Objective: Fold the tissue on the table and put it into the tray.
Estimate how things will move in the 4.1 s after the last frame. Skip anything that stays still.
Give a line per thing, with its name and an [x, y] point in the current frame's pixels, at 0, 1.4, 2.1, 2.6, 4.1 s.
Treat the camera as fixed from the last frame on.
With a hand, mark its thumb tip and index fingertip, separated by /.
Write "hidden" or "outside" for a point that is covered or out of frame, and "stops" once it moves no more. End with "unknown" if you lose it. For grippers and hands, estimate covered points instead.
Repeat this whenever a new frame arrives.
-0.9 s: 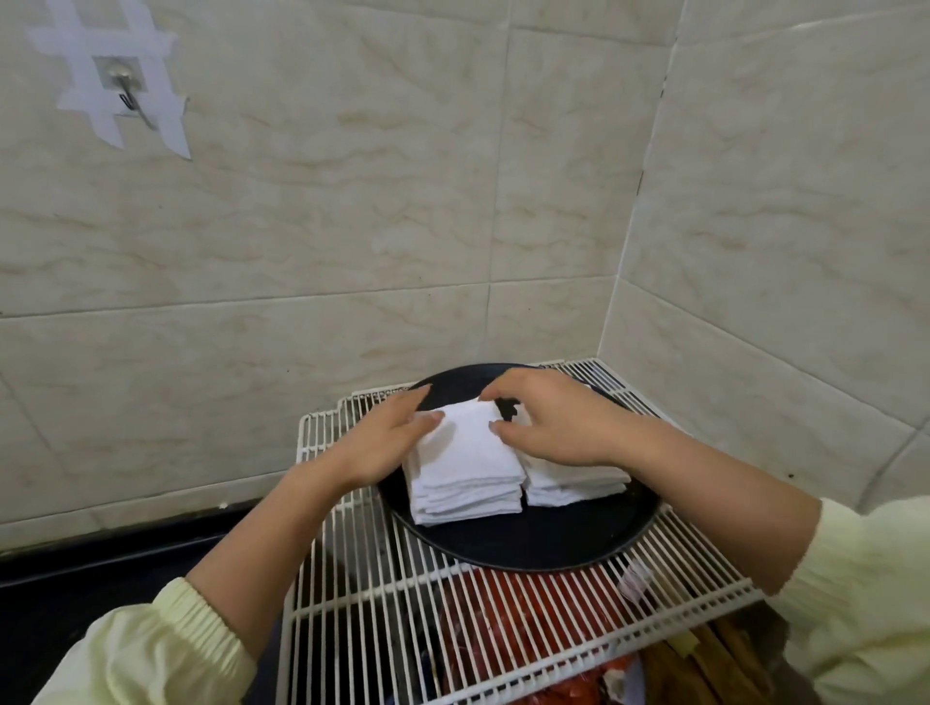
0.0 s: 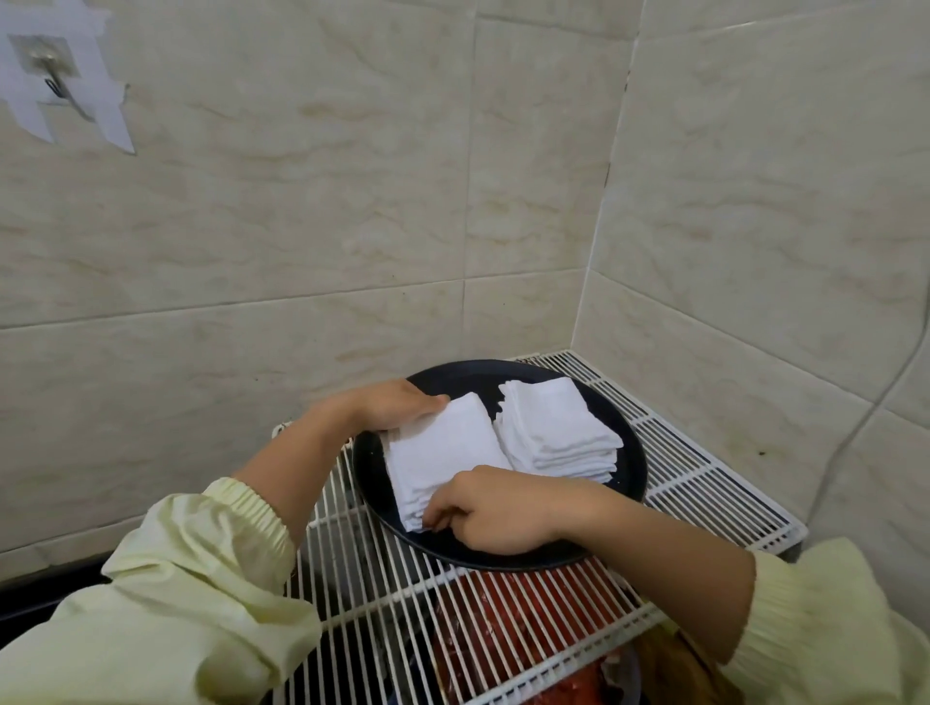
stack of folded white tissues: [557, 430] [608, 437] [634, 439] [613, 438] [597, 446]
left hand: [453, 394]/[427, 422] [556, 400]/[530, 415] [566, 422]/[512, 404] [560, 440]/[518, 392] [495, 414]/[499, 387]
right hand: [461, 511]/[425, 517] [581, 402]/[558, 415] [610, 362]/[591, 368] [539, 391]/[525, 400] [518, 396]/[503, 383]

